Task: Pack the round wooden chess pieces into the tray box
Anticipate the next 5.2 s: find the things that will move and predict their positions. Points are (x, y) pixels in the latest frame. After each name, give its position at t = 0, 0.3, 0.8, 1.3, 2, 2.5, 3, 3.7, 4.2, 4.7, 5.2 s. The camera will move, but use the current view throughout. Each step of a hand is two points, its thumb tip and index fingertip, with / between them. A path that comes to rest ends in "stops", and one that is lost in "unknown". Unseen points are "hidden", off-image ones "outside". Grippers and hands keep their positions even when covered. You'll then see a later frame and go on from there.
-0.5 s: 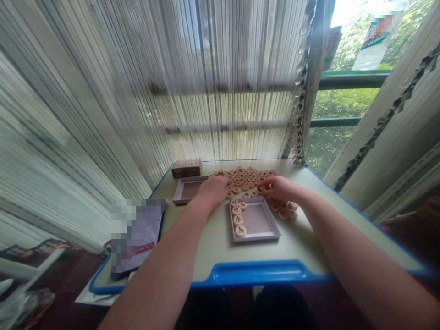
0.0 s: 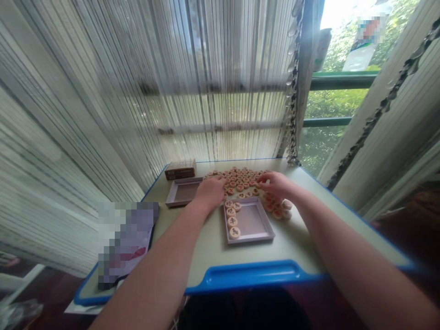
left hand: (222, 186)/(226, 185) (215, 188)/(217, 191) (220, 188)/(227, 189) (220, 189)/(225, 189) (216, 189)/(227, 186) (212, 181)/(215, 178) (210, 180)/(210, 180) (213, 177)/(213, 182) (226, 184)/(220, 190) (224, 187)/(226, 187) (221, 189)/(224, 188)
right hand: (261, 185)/(256, 184) (263, 186)/(259, 174) (260, 189)/(255, 187) (259, 190)/(251, 186) (257, 186)/(250, 186) (254, 185)/(245, 187) (255, 191)/(248, 195) (254, 188)/(247, 187) (253, 190)/(248, 190) (248, 192)/(247, 191) (252, 189)/(250, 190)

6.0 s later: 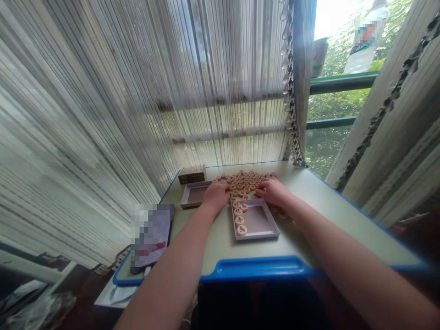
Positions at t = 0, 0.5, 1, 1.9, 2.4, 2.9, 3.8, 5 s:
left hand: (227, 192)/(231, 191) (233, 196)/(231, 197) (230, 191)/(230, 191) (228, 194)/(239, 191) (229, 195)/(239, 197) (229, 198)/(238, 204) (233, 191)/(232, 194) (231, 193)/(234, 193)
right hand: (257, 190)/(258, 193) (256, 192)/(257, 193) (260, 186)/(261, 187) (268, 183)/(265, 180) (261, 188)/(253, 189) (262, 199)/(252, 203) (263, 200)/(258, 195) (249, 198)/(246, 199)

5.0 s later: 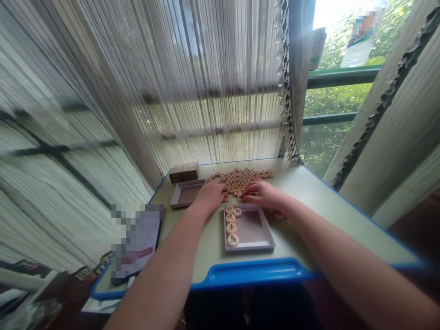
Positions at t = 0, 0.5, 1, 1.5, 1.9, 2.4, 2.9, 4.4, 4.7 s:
right hand: (244, 197)/(242, 199) (247, 194)/(248, 196) (246, 199)/(246, 197) (247, 197)/(245, 194) (252, 191)/(253, 193) (256, 198)/(252, 195) stops

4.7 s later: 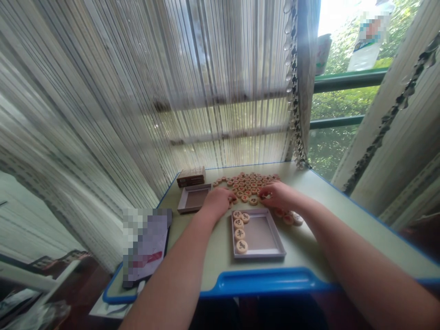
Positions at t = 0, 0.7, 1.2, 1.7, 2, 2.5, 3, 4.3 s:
left hand: (227, 200)/(237, 199) (226, 199)/(235, 196) (230, 200)/(235, 201) (233, 199)/(238, 202) (231, 196)/(236, 199) (235, 193)/(238, 190) (239, 191)/(242, 193) (235, 207)/(240, 207)
right hand: (263, 200)/(259, 199) (263, 201)/(260, 199) (260, 201)/(257, 198) (255, 194)/(254, 186) (267, 183)/(267, 179) (272, 190)/(272, 188) (257, 194)/(260, 194) (256, 194)/(262, 195)

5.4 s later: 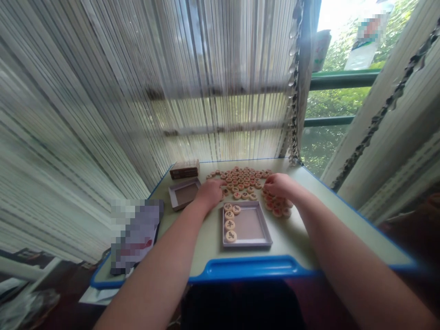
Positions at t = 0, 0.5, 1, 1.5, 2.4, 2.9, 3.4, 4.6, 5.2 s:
left hand: (219, 187)/(227, 185) (225, 188)/(230, 188) (224, 187)/(229, 187) (213, 173)/(217, 165) (210, 200)/(210, 197) (216, 193)/(214, 192) (223, 183)/(226, 182) (241, 183)/(239, 188) (226, 186)/(234, 185)
right hand: (264, 185)/(263, 186) (264, 193)/(262, 192) (257, 190)/(260, 190) (249, 189)/(247, 186) (242, 199)/(238, 201) (251, 181)/(250, 180) (262, 181)/(258, 180) (263, 181)/(257, 180) (259, 182)/(258, 182)

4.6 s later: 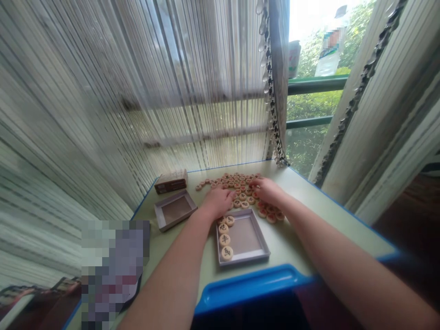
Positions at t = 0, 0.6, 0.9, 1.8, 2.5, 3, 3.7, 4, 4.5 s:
left hand: (234, 192)/(232, 197) (218, 196)/(227, 194) (218, 195)/(224, 189) (220, 191)/(221, 185) (217, 193)/(220, 189) (213, 195)/(218, 191) (212, 196)/(218, 191) (207, 191)/(213, 186) (210, 191)/(214, 188)
right hand: (255, 187)/(250, 186) (251, 188)/(251, 188) (253, 186)/(256, 190) (268, 184)/(262, 178) (251, 186)/(245, 179) (243, 183)/(239, 181) (239, 181)/(238, 177) (238, 195)/(233, 192) (254, 196)/(246, 195)

